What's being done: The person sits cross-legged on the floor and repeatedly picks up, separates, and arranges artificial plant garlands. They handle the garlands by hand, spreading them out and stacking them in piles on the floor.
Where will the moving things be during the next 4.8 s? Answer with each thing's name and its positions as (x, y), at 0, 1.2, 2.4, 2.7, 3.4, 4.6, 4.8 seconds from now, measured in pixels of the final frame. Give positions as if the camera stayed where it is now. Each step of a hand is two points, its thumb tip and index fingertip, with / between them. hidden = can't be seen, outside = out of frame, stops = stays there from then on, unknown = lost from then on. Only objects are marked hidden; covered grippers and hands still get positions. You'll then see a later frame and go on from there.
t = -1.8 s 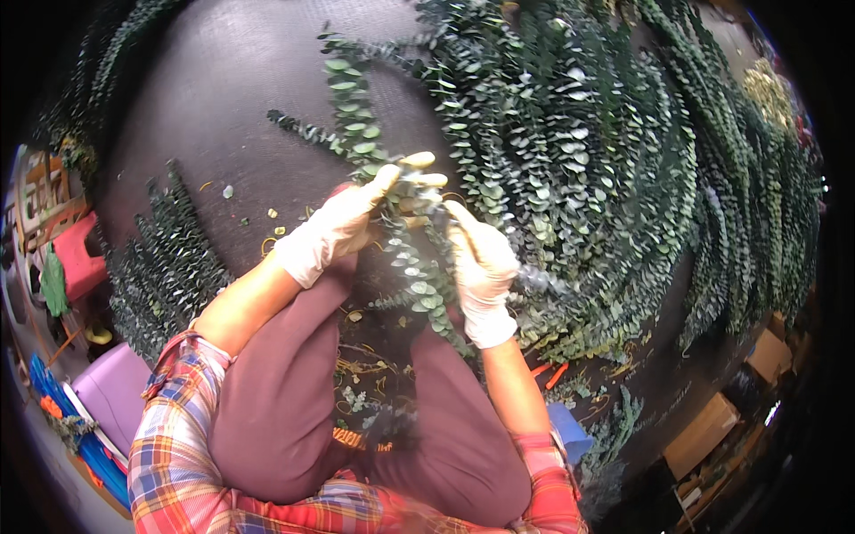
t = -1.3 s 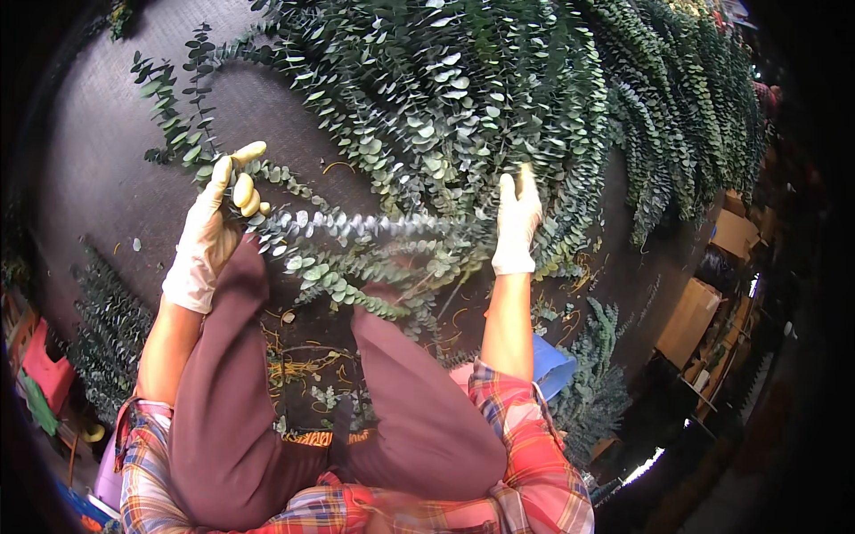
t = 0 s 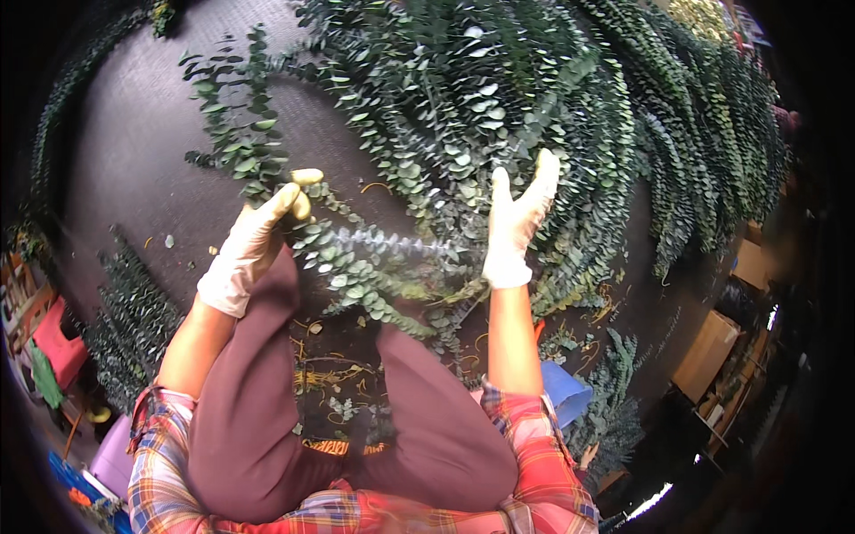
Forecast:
bunch of eucalyptus garlands: (283, 207) (304, 210) (275, 217) (282, 216) (287, 215) (280, 217) (288, 221)
eucalyptus garland stem: hidden hidden (541, 152) (366, 160) (304, 232) hidden hidden
eucalyptus garland stem: hidden hidden hidden hidden hidden (448, 153) (382, 142)
left hand: (292, 189)/(315, 178) (293, 196)/(326, 170) (276, 183)/(307, 176) (265, 167)/(306, 169) (266, 208)/(310, 173) (295, 196)/(318, 181) (298, 200)/(325, 182)
right hand: (500, 172)/(550, 153) (429, 332)/(416, 313) (522, 170)/(522, 147) (444, 271)/(434, 241) (481, 344)/(469, 332) (461, 203)/(464, 163) (398, 184)/(394, 139)

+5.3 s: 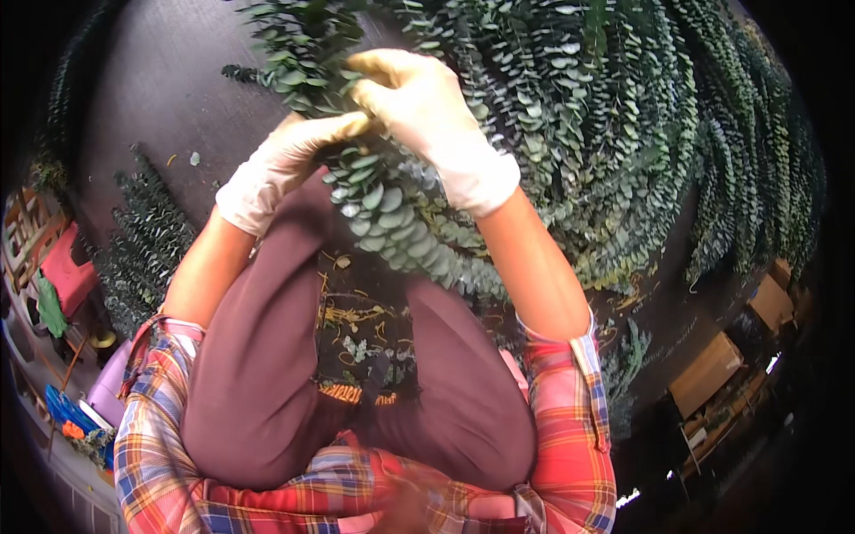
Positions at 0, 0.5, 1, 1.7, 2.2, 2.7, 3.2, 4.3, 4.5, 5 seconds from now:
bunch of eucalyptus garlands: (341, 133) (312, 144) (308, 161) (307, 132) (310, 135) (315, 137) (328, 133) stops
eucalyptus garland stem: hidden (476, 130) (449, 103) (448, 70) (346, 109) (340, 106) (357, 87) (370, 101) (369, 101) hidden
left hand: (359, 113)/(371, 112) (313, 119)/(341, 98) (306, 123)/(343, 113) (316, 95)/(333, 80) (299, 115)/(345, 78) (323, 129)/(361, 94) (355, 144)/(376, 134) (361, 158)/(393, 136) (362, 157)/(394, 136) (366, 173)/(388, 169)
right hand: (363, 88)/(358, 63) (508, 147)/(495, 132) (474, 129)/(465, 107) (459, 119)/(465, 93) (487, 268)/(479, 256) (494, 263)/(482, 250) (364, 80)/(403, 19) (338, 42)/outside (339, 41)/outside (338, 71)/(343, 59)

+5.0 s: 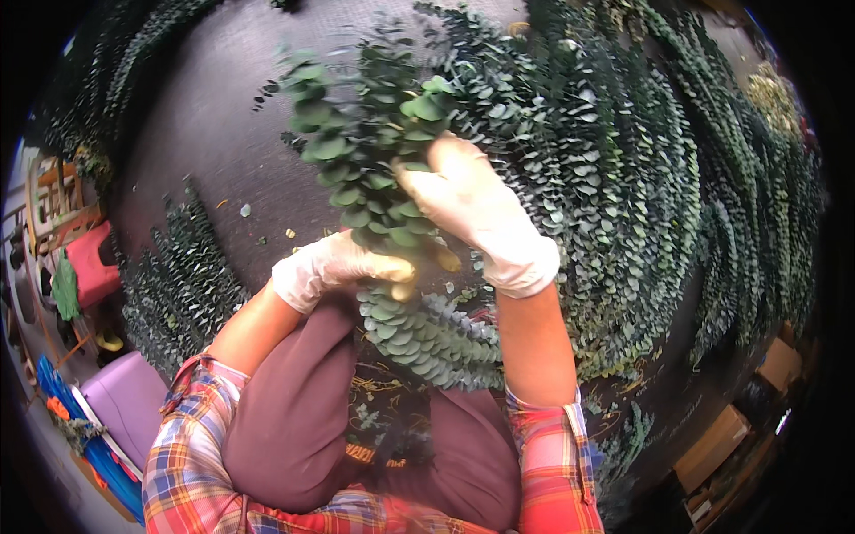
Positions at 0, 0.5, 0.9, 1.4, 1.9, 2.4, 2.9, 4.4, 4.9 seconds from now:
bunch of eucalyptus garlands: (387, 234) (361, 225) (363, 229) (362, 236) (362, 235) (361, 235) (356, 226) (336, 244) (342, 237)
eucalyptus garland stem: hidden hidden hidden (478, 187) (478, 187) (477, 193) (494, 204) (438, 177) (408, 218)
left hand: (418, 270)/(432, 266) (381, 206)/(408, 192) (388, 202)/(411, 190) (389, 241)/(430, 227) (390, 241)/(429, 231) (389, 241)/(429, 230) (376, 203)/(408, 197) (330, 196)/(350, 199) (346, 202)/(367, 183)
right hand: (404, 180)/(407, 168) (568, 140)/(574, 129) (475, 193)/(502, 163) (485, 202)/(497, 181) (480, 214)/(486, 191) (477, 218)/(480, 197) (505, 248)/(500, 221) (458, 215)/(456, 192) (515, 378)/(504, 354)

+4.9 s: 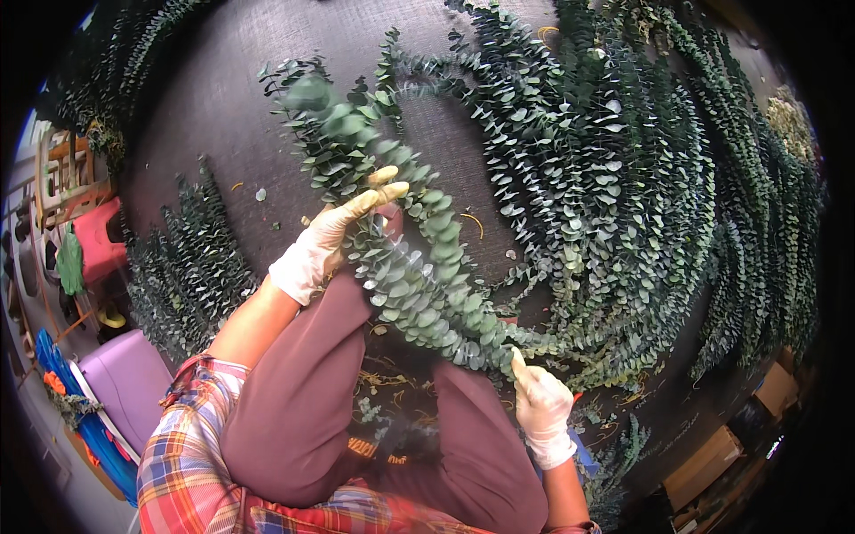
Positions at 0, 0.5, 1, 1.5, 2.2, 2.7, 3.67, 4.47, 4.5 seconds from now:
bunch of eucalyptus garlands: (363, 227) (380, 212) (380, 202) (383, 215) (342, 227) (362, 219) (364, 223) (343, 227) (343, 228)
eucalyptus garland stem: (430, 214) (395, 253) (312, 269) (390, 215) hidden hidden hidden hidden hidden
eucalyptus garland stem: hidden hidden hidden hidden hidden hidden (501, 163) (478, 145) (475, 148)
left hand: (372, 192)/(392, 175) (396, 213)/(434, 204) (412, 207)/(431, 197) (399, 230)/(443, 203) (349, 195)/(373, 186) (358, 182)/(379, 174) (384, 256)/(414, 211) (354, 195)/(364, 191) (351, 195)/(361, 190)
right hand: (522, 382)/(514, 358) (451, 308)/(466, 272) (362, 308)/(330, 271) (423, 248)/(423, 219) (437, 241)/(431, 233) (498, 168)/(511, 134) (442, 291)/(422, 265) (478, 184)/(484, 149) (477, 190)/(479, 153)

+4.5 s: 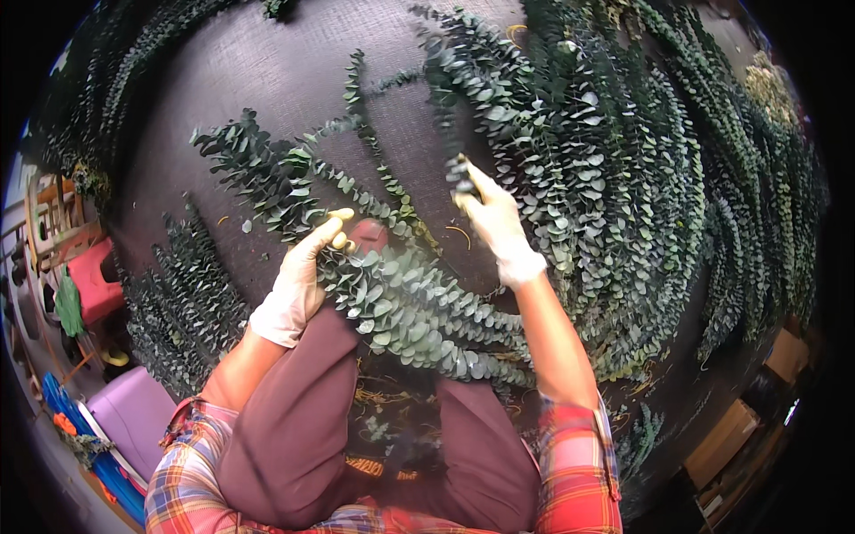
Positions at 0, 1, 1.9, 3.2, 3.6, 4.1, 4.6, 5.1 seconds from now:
bunch of eucalyptus garlands: (330, 254) (352, 253) (351, 247) (356, 248) (358, 246) (332, 277) (319, 270) (326, 267)
eucalyptus garland stem: (454, 160) (368, 247) hidden hidden hidden hidden hidden hidden
eucalyptus garland stem: hidden hidden hidden (496, 156) (393, 212) (567, 156) (491, 212) (520, 185)
left hand: (334, 220)/(344, 214) (362, 254)/(389, 214) (355, 228)/(371, 221) (361, 230)/(375, 222) (360, 232)/(382, 223) (330, 273)/(365, 235) (321, 249)/(346, 219) (324, 251)/(352, 219)
right hand: (462, 202)/(460, 163) (448, 307)/(421, 280) (501, 196)/(499, 160) (505, 197)/(506, 163) (418, 217)/(403, 211) (578, 79)/(568, 61) (463, 185)/(440, 179) (479, 129)/(462, 116)

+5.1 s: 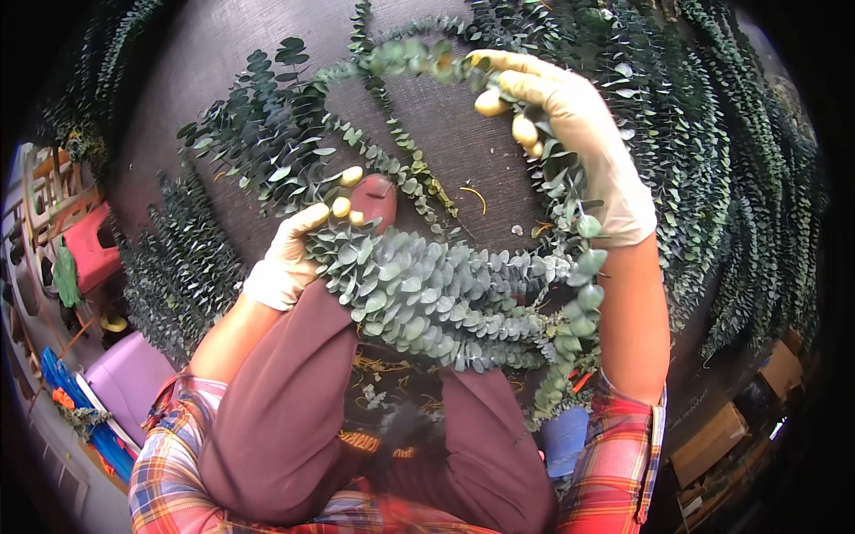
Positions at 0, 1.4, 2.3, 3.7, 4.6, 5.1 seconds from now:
bunch of eucalyptus garlands: (325, 227) (352, 210) (344, 215) (352, 212) (349, 210) (420, 189)
eucalyptus garland stem: (548, 147) (389, 165) hidden hidden hidden hidden
eucalyptus garland stem: hidden hidden (529, 99) (371, 176) hidden hidden
eucalyptus garland stem: hidden hidden hidden hidden (544, 116) (684, 142)
left hand: (322, 209)/(355, 174) (356, 211)/(381, 179) (348, 203)/(378, 158) (361, 212)/(389, 158) (357, 199)/(378, 158) (458, 210)/(483, 122)
right hand: (506, 80)/(485, 65) (411, 213)/(401, 169) (503, 134)/(515, 104) (393, 229)/(388, 205) (531, 133)/(539, 117) (664, 214)/(692, 179)

